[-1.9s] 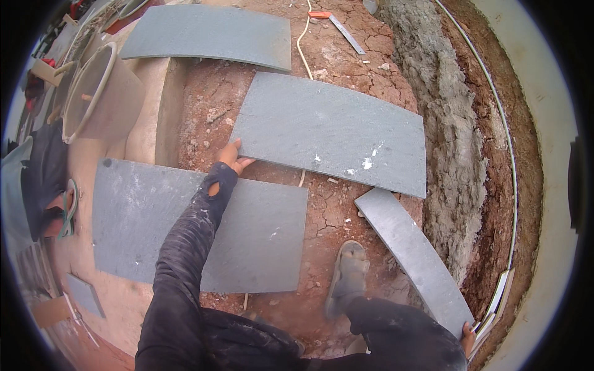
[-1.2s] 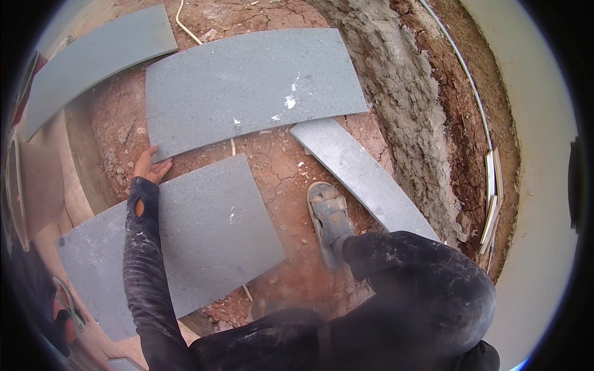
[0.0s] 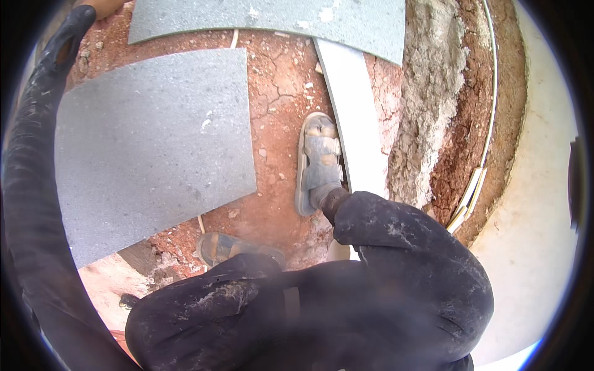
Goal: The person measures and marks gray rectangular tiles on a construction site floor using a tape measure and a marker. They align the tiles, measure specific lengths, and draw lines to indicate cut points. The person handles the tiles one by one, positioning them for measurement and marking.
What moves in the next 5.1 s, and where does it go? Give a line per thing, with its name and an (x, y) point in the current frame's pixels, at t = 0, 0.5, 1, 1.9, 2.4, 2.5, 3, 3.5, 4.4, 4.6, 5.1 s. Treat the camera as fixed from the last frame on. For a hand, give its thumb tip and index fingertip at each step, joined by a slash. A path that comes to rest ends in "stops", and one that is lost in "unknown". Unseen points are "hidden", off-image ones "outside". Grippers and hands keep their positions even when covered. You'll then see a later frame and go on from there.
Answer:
large dusty gray tile: (153, 148) (153, 148) (153, 148) (139, 124) (104, 193) stops
black and yellow tape measure: (129, 301) (129, 301) (129, 301) (129, 301) (129, 301) (129, 301) (136, 311) (162, 277) (117, 305) (115, 308) (112, 309)
orange marker with white cap: hidden hidden (321, 30) (204, 34) (188, 26) (160, 22) (99, 225) (124, 239) hidden (17, 141) (17, 145)
left hand: outside/(111, 13) (25, 116)/(37, 141) (164, 226)/(170, 219) (164, 214)/(174, 200) (157, 265)/(161, 262) (136, 289)/(133, 295) (149, 312)/(127, 304) (183, 294)/(144, 256) (117, 309)/(112, 296) (116, 313)/(110, 300) (112, 315)/(106, 303)
right hand: (340, 158)/(341, 161) (361, 165)/(363, 170) (309, 45)/(321, 47) (192, 51)/(214, 41) (171, 45)/(185, 29) (147, 46)/(161, 27) (112, 249)/(106, 221) (148, 272)/(146, 249) (20, 152)/(25, 140) (21, 164)/(26, 150) (18, 165)/(23, 149)

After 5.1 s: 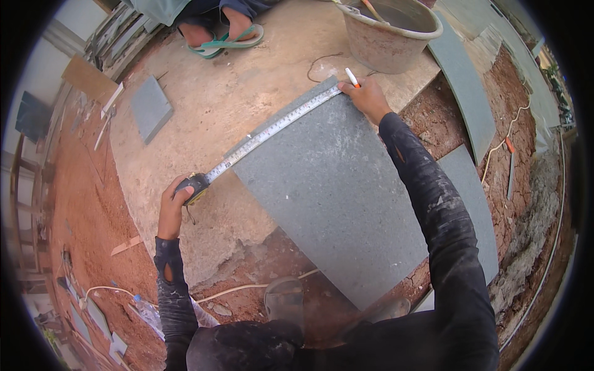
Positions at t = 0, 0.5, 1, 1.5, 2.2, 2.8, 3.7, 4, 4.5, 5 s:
black and yellow tape measure: (192, 187) (192, 188) (194, 191) (193, 192) (192, 191) (192, 191) (193, 191) (193, 191) (202, 191) (229, 228)
orange marker with white cap: (355, 83) (346, 59) (301, 82) (300, 92) (297, 95) (296, 96) (296, 94) (296, 94) (316, 114) (341, 158)
left hand: (189, 188)/(195, 178) (187, 189)/(194, 180) (188, 189)/(196, 181) (186, 188)/(196, 183) (186, 188)/(197, 183) (186, 187)/(197, 183) (186, 187)/(196, 182) (186, 187)/(196, 182) (203, 193)/(208, 174) (237, 237)/(245, 212)
right hand: (341, 84)/(346, 87) (366, 39)/(329, 53) (287, 92)/(280, 90) (283, 109)/(283, 112) (282, 113)/(283, 115) (280, 112)/(282, 115) (280, 110)/(281, 112) (281, 112)/(282, 115) (296, 112)/(292, 106) (332, 150)/(330, 149)

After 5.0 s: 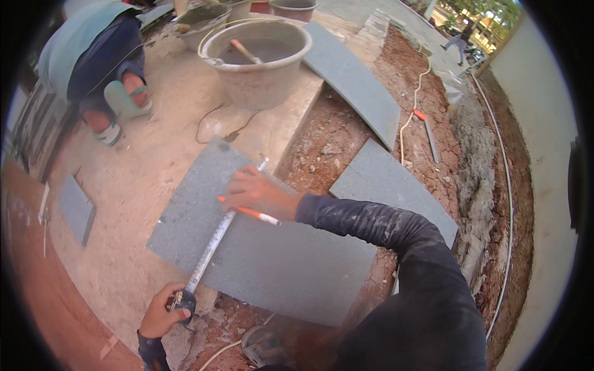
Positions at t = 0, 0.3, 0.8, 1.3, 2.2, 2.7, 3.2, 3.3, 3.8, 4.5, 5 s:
black and yellow tape measure: (183, 304) (268, 324) (293, 341) (308, 337) (313, 334) (318, 338) (321, 339) stops
orange marker with white cap: (251, 212) (334, 251) (348, 290) (357, 285) (361, 280) (364, 279) (365, 279) (365, 278) (365, 280) (366, 279) (373, 284)
left hand: (192, 310)/(190, 287) (272, 331)/(271, 313) (298, 349)/(297, 334) (317, 341)/(315, 330) (324, 339)/(317, 328) (326, 344)/(321, 330) stops
right hand: (240, 208)/(238, 208) (321, 245)/(318, 245) (343, 280)/(340, 278) (356, 281)/(349, 275) (352, 277)/(359, 268) (357, 276)/(364, 266) (359, 277)/(365, 266) (358, 276)/(364, 265) (358, 276)/(364, 265) (358, 276)/(364, 266) (366, 279)/(372, 268)

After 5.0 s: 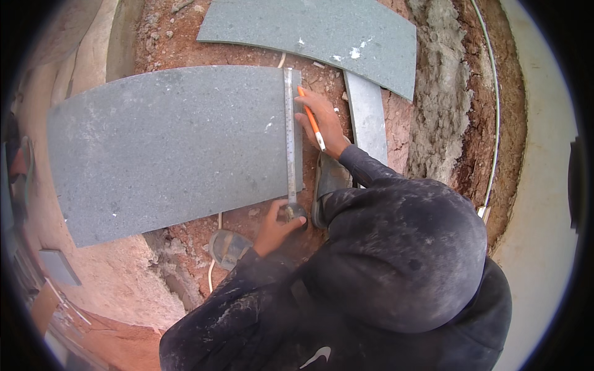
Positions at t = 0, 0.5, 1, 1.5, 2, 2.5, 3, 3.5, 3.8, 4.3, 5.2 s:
black and yellow tape measure: (292, 212) (293, 214) (291, 214) (292, 213) (292, 214) (292, 214) (292, 214) (295, 214) (289, 208) (146, 269) (134, 299)
orange marker with white cap: (312, 119) (332, 143) (328, 143) (328, 143) (326, 144) (326, 143) (329, 143) (340, 140) (344, 130) (353, 99) (378, 160)
left hand: (302, 219)/(290, 202) (302, 220)/(291, 203) (302, 220)/(291, 203) (302, 220)/(292, 204) (302, 219)/(292, 204) (302, 219)/(291, 203) (301, 220)/(290, 204) (304, 219)/(293, 202) (296, 224)/(289, 197) (140, 280)/(131, 270) (131, 288)/(122, 298)
right hand: (299, 116)/(300, 99) (311, 144)/(311, 142) (307, 145)/(307, 143) (307, 145)/(307, 144) (306, 144)/(306, 143) (306, 146)/(305, 144) (310, 144)/(310, 143) (322, 136)/(321, 134) (329, 114)/(323, 108) (331, 81)/(325, 71) (358, 145)/(383, 137)

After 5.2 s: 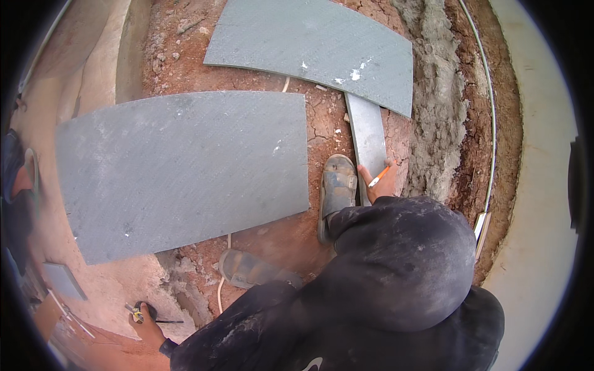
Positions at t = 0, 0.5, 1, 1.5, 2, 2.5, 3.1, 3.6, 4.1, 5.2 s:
narrow gray tile strip: (371, 160) (370, 154) (372, 155) (373, 174) (396, 152) (338, 129) (304, 163) (247, 156) (181, 217) (180, 219)
orange marker with white cap: (380, 176) (375, 173) (377, 175) (381, 204) (403, 192) (412, 191) (408, 217) (413, 177) (367, 166) (350, 182)
left hand: (140, 304)/(130, 313) (131, 304)/(119, 318) (177, 147)/(177, 138) (348, 89)/(333, 102) (397, 116)/(384, 112) (281, 65)/(281, 65) (202, 131)/(206, 114) (111, 184)/(111, 159) (87, 259)/(76, 249) (83, 241)/(72, 234)
right hand: (360, 163)/(383, 154) (354, 162)/(378, 152) (364, 171)/(388, 160) (364, 207)/(388, 197) (375, 202)/(405, 187) (407, 175)/(411, 184) (406, 198)/(407, 205) (404, 155)/(408, 164) (342, 159)/(352, 157) (326, 183)/(333, 178)

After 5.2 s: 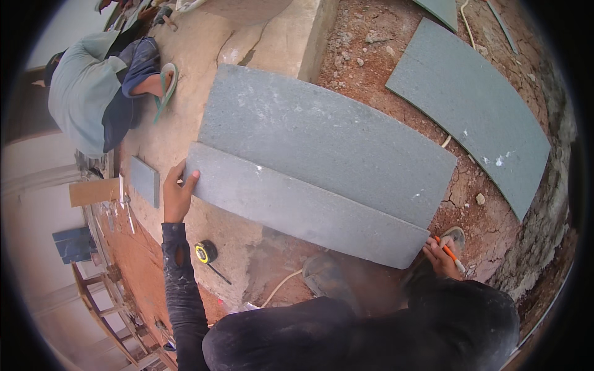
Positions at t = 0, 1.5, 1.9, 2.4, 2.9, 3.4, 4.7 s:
narrow gray tile strip: (302, 209) (326, 217) (330, 217) (331, 216) (331, 215) (332, 214) (304, 207)
left hand: (195, 175)/(186, 163) (186, 170)/(177, 161) (186, 167)/(174, 158) (185, 168)/(174, 158) (186, 167)/(175, 159) (188, 163)/(176, 154) (195, 159)/(189, 156)

